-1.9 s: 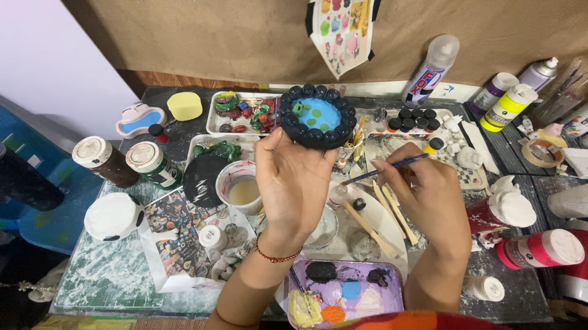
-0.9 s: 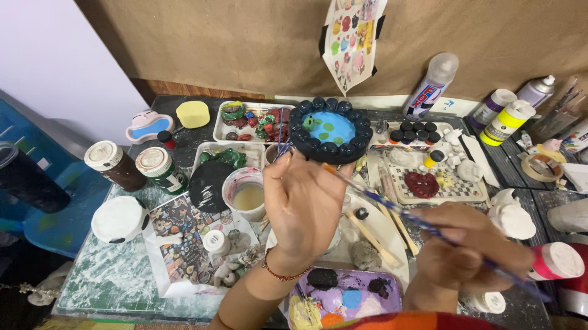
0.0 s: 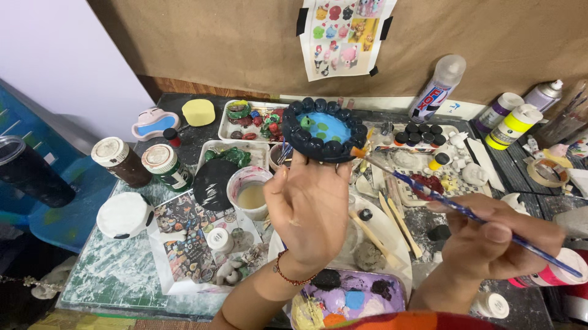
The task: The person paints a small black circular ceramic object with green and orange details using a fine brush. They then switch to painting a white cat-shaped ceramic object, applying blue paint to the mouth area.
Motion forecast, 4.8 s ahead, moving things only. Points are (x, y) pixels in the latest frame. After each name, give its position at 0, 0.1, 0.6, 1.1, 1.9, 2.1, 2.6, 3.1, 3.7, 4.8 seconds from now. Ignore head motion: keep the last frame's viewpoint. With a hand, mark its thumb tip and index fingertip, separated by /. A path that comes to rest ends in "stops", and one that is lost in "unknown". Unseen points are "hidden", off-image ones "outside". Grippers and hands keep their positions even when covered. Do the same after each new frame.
blue-handled paintbrush with orange bristles: (462, 210) (450, 218) (465, 217) (407, 220) (455, 212) (478, 209) (481, 208) (440, 234) (456, 204) (464, 226)
left hand: (279, 172)/(312, 128) (277, 165)/(313, 131) (265, 166)/(303, 122) (267, 170)/(308, 126) (264, 156)/(311, 130) (266, 157)/(316, 118) (272, 165)/(311, 118) (271, 172)/(304, 121) (268, 155)/(322, 124) (271, 150)/(319, 121)
right hand: (499, 229)/(499, 211) (480, 230)/(481, 210) (503, 240)/(499, 217) (424, 239)/(428, 222) (491, 223)/(491, 210) (514, 224)/(519, 207) (522, 223)/(517, 210) (468, 254)/(482, 235) (507, 212)/(503, 206) (536, 253)/(476, 225)

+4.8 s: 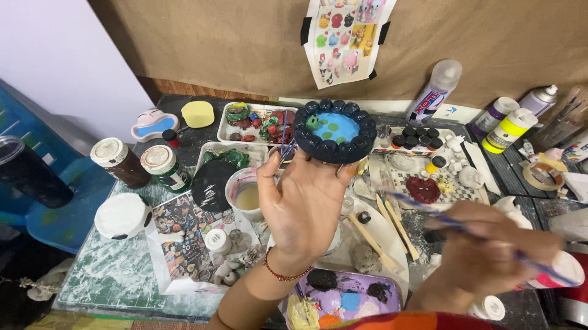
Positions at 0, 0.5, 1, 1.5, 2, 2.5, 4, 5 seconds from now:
black round ceramic dish with blue and green center: (334, 131) (343, 135) (332, 134) (316, 130) (317, 128) (322, 126) (302, 136) (303, 137)
blue-handled paintbrush with orange bristles: (461, 227) (444, 227) (423, 233) (379, 231) (437, 242) (447, 228) (372, 236) (442, 226)
left hand: (271, 150)/(318, 122) (291, 178)/(331, 130) (292, 184)/(316, 127) (267, 184)/(302, 125) (254, 175)/(304, 126) (257, 162)/(312, 112) (275, 206)/(293, 137) (267, 205)/(289, 134)
right hand: (531, 253)/(473, 227) (521, 260)/(480, 237) (481, 253)/(470, 238) (396, 253)/(393, 234) (454, 255)/(456, 240) (493, 247)/(474, 225) (391, 261)/(390, 246) (474, 253)/(471, 231)

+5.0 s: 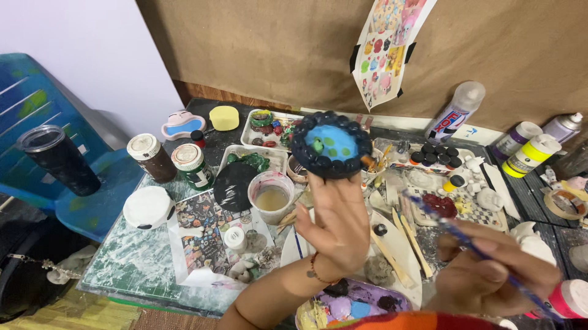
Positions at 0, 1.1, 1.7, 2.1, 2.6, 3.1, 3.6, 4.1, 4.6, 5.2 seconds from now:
black round ceramic dish with blue and green center: (332, 144) (393, 165) (384, 159) (400, 161) (416, 170) (420, 171) (428, 179) (427, 186) (422, 191) (420, 191)
blue-handled paintbrush with orange bristles: (462, 240) (545, 214) (513, 216) (513, 225) (489, 237) (494, 228) (510, 233) (523, 226) (525, 242) (503, 273)
left hand: (294, 204)/(317, 141) (324, 166)/(381, 142) (318, 170)/(362, 143) (330, 163)/(392, 143) (347, 165)/(408, 151) (348, 164)/(412, 150) (353, 161)/(422, 158) (361, 153)/(423, 163) (366, 146)/(423, 163) (364, 146)/(419, 168)
right hand: (494, 269)/(491, 248) outside/(584, 245) (533, 225)/(547, 229) (520, 229)/(530, 226) (480, 226)/(487, 228) (482, 222)/(497, 220) (512, 234)/(518, 222) (532, 230)/(531, 224) (524, 236)/(527, 231) (495, 268)/(489, 260)

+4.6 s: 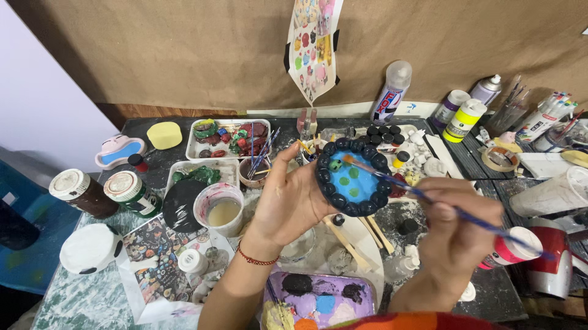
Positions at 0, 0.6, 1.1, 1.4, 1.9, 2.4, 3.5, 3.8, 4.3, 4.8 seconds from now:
black round ceramic dish with blue and green center: (353, 177) (351, 177) (350, 176) (349, 175) (346, 170) (353, 171) (347, 166) (349, 166) (353, 176) (359, 189)
blue-handled paintbrush with orange bristles: (443, 206) (424, 240) (438, 236) (441, 240) (435, 228) (444, 191) (433, 219) (450, 223) (453, 211) (471, 191)
left hand: (293, 143)/(350, 150) (290, 143)/(348, 155) (291, 141)/(348, 152) (292, 145)/(345, 148) (294, 146)/(343, 148) (297, 148)/(349, 149) (296, 150)/(345, 146) (307, 153)/(348, 147) (307, 152)/(348, 151) (317, 159)/(357, 164)
right hand: (439, 202)/(445, 196) (414, 238)/(413, 230) (437, 235)/(435, 230) (436, 233)/(447, 228) (421, 219)/(430, 217) (459, 185)/(454, 192) (429, 201)/(435, 209) (449, 210)/(451, 216) (461, 211)/(455, 206) (488, 176)/(476, 199)

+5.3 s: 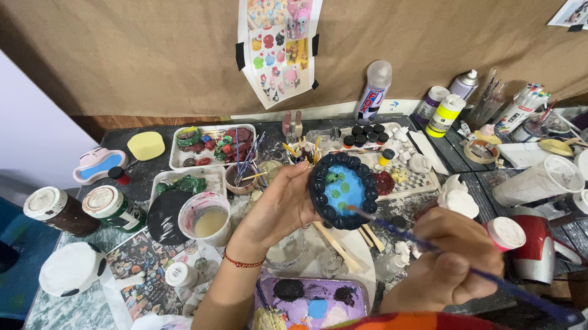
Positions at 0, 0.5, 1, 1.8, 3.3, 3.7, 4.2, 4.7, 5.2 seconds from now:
blue-handled paintbrush with orange bristles: (455, 263) (437, 218) (427, 258) (433, 229) (426, 246) (449, 214) (433, 191) (441, 198) (431, 197)
right hand: (462, 262)/(448, 242) (448, 220)/(438, 211) (418, 240)/(416, 234) (431, 217)/(429, 216) (428, 238)/(418, 232) (464, 200)/(452, 204) (453, 176)/(441, 188) (461, 190)/(447, 192) (448, 195)/(440, 189)

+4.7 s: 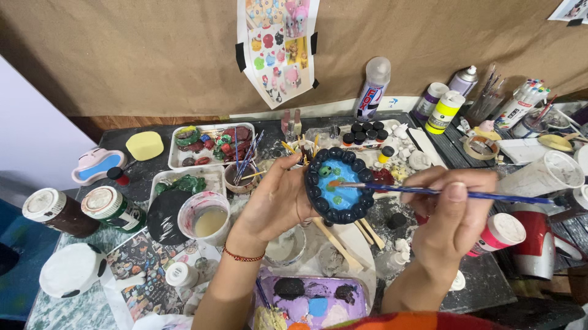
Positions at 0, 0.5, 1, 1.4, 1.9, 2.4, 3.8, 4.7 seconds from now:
black round ceramic dish with blue and green center: (339, 184) (336, 180) (339, 174) (340, 173) (338, 172) (334, 172) (332, 174) (335, 180)
blue-handled paintbrush with orange bristles: (439, 192) (429, 191) (429, 221) (393, 228) (417, 198) (411, 227) (418, 218) (439, 186)
left hand: (294, 153)/(338, 165) (289, 152)/(333, 161) (291, 153)/(336, 157) (295, 157)/(335, 156) (292, 155)/(332, 151) (280, 150)/(329, 151) (277, 149)/(326, 151) (280, 152)/(329, 161)
right hand: (459, 184)/(445, 187) (445, 189)/(438, 184) (431, 221)/(435, 204) (371, 224)/(387, 212) (426, 196)/(429, 193) (406, 218)/(414, 212) (426, 218)/(432, 208) (458, 187)/(447, 180)

